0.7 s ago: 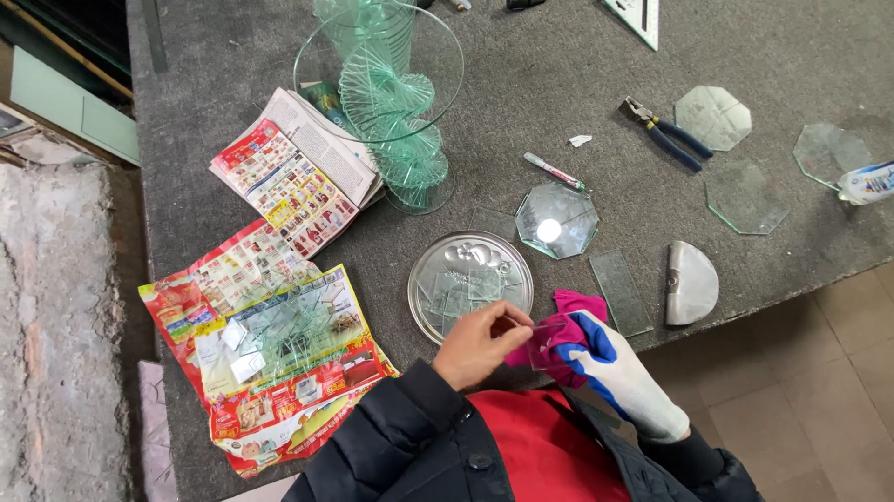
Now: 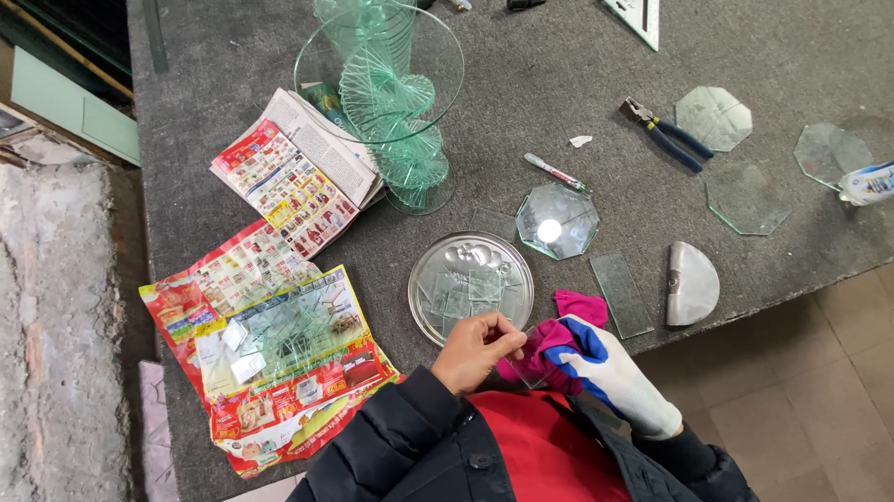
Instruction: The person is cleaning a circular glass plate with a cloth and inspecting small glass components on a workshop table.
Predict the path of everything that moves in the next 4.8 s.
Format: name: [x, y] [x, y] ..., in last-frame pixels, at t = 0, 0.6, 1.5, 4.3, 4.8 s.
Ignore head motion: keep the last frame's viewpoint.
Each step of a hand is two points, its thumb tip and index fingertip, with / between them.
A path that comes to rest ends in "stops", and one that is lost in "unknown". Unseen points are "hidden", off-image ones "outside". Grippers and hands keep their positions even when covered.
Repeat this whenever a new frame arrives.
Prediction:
magenta cleaning cloth: [556, 340] [551, 343] [550, 346] [539, 325] [572, 301]
small clear glass piece: [528, 361] [523, 358] [526, 352] hidden [541, 313]
left hand: [523, 337]/[516, 345] [525, 340]/[522, 343] [527, 336]/[524, 341] [550, 336]/[548, 336] [516, 308]/[519, 312]
right hand: [555, 352]/[559, 341] [534, 360]/[534, 354] [552, 344]/[540, 324] [559, 326]/[553, 326] [583, 280]/[567, 265]

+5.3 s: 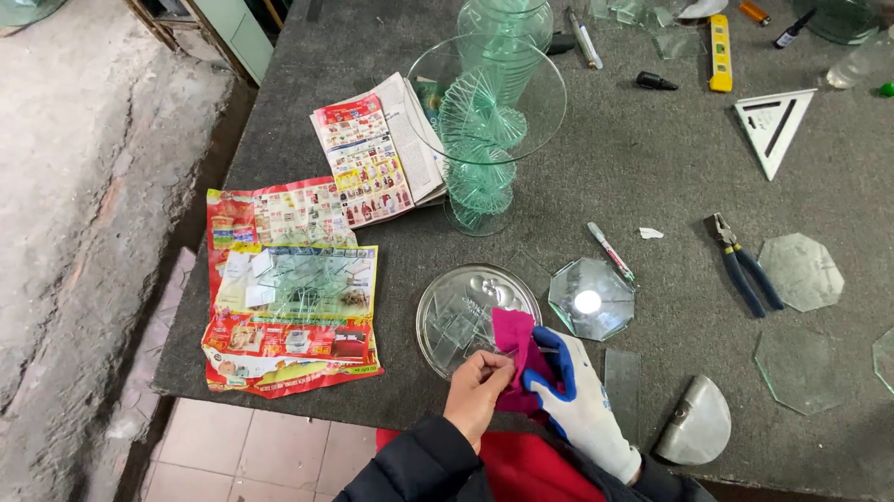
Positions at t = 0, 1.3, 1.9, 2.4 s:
magenta cleaning cloth: [518, 358] [598, 394] stops
small clear glass piece: [514, 364] [394, 325] [424, 350] hidden
left hand: [509, 368]/[510, 371] [396, 339]/[391, 331] [430, 355]/[428, 342] [451, 365]/[433, 348]
right hand: [530, 378]/[537, 332] [650, 372]/[650, 362] [653, 387]/[645, 378] [644, 372]/[634, 383]

